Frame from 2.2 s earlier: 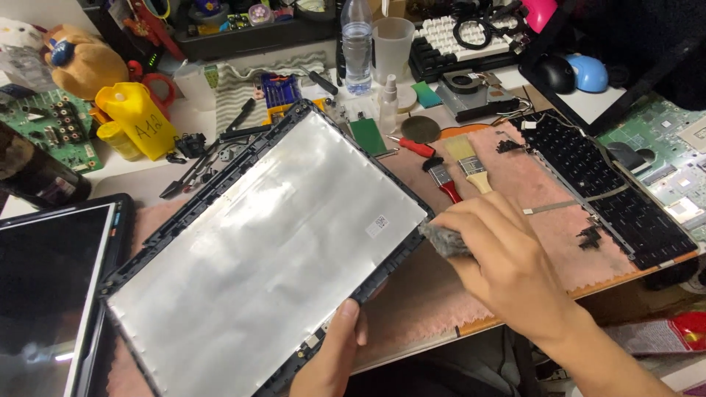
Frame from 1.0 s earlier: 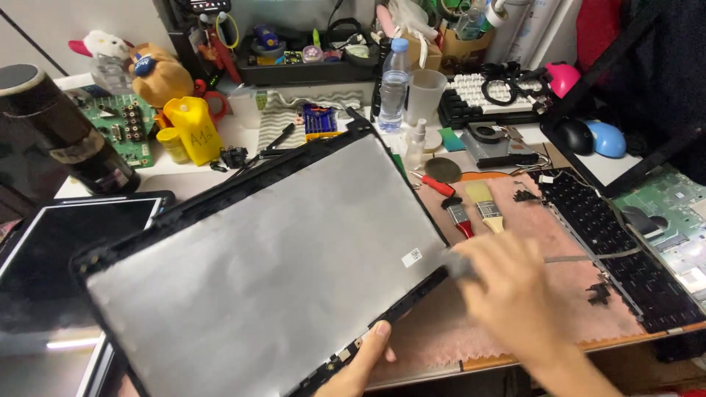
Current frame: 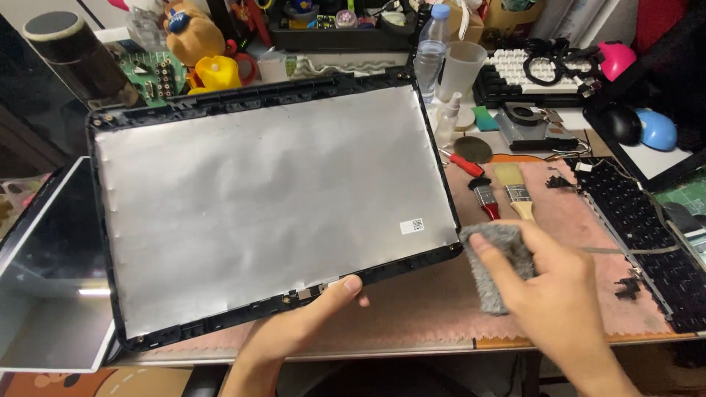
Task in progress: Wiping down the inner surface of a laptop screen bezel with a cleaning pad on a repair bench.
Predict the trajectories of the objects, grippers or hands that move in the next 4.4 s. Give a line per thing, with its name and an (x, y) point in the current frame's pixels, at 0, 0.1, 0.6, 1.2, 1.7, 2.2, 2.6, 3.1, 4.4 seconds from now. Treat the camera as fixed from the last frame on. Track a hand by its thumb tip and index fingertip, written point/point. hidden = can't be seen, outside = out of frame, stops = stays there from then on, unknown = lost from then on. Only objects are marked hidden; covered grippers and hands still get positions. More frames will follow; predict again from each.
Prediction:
black laptop lid with silver foil lining: (274, 210) (271, 213) (342, 178) (333, 165) (255, 155) (229, 151) (254, 170) (294, 187) (199, 179)
gray cleaning cloth: (499, 265) (506, 267) (477, 257) (452, 289) (385, 316) (387, 324) (428, 300) (394, 328) (365, 328)
left hand: (353, 279)/(364, 309) (355, 280)/(363, 312) (365, 269)/(337, 285) (262, 244)/(311, 198) (273, 275)/(277, 265) (279, 293)/(326, 266) (230, 278)/(261, 228) (234, 269)/(271, 224) (228, 287)/(264, 258)
right hand: (477, 255)/(475, 243) (487, 243)/(483, 239) (475, 235)/(477, 230) (448, 266)/(449, 259) (368, 311)/(368, 293) (361, 306)/(394, 328) (403, 281)/(400, 285) (373, 314)/(378, 303) (366, 324)/(355, 306)

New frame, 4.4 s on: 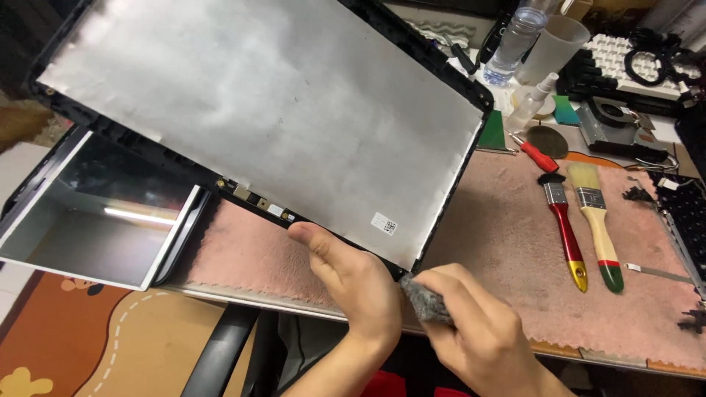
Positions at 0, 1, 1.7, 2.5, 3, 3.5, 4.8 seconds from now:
black laptop lid with silver foil lining: (276, 110) (366, 128) (372, 121) (397, 141) (382, 142) (410, 156) (336, 223)
gray cleaning cloth: (426, 301) (505, 274) (522, 263) (592, 260) (565, 252) (669, 247) (660, 211)
left hand: (295, 229)/(319, 208) (322, 207)/(356, 176) (340, 209)/(367, 179) (329, 199)/(356, 181) (341, 207)/(364, 191) (338, 197)/(365, 187) (311, 126)/(314, 140)
right hand: (426, 297)/(420, 277) (502, 241)/(515, 236) (511, 240)/(517, 238) (570, 237)/(572, 234) (565, 228)/(569, 219) (647, 222)/(654, 208) (628, 229)/(655, 176)

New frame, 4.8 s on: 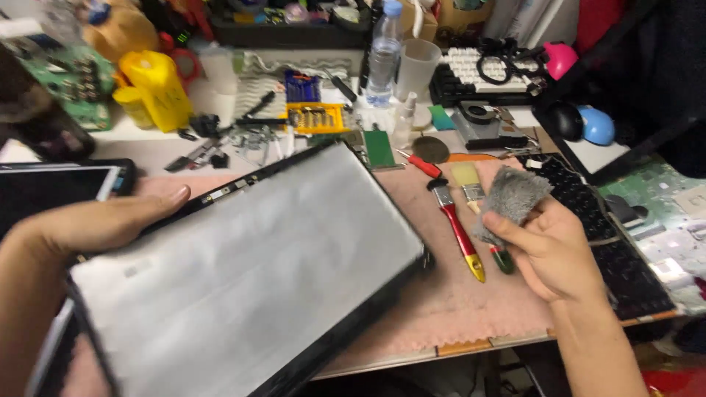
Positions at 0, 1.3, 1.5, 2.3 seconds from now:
black laptop lid with silver foil lining: (245, 281) (309, 266) stops
gray cleaning cloth: (512, 201) (348, 243) (336, 235) (327, 239)
left hand: (183, 195)/(200, 203) (335, 238)/(323, 229) (322, 235)/(310, 228) (309, 235)/(311, 225)
right hand: (492, 223)/(503, 170) (356, 265)/(364, 208) (348, 252)/(360, 218) (351, 249)/(359, 247)

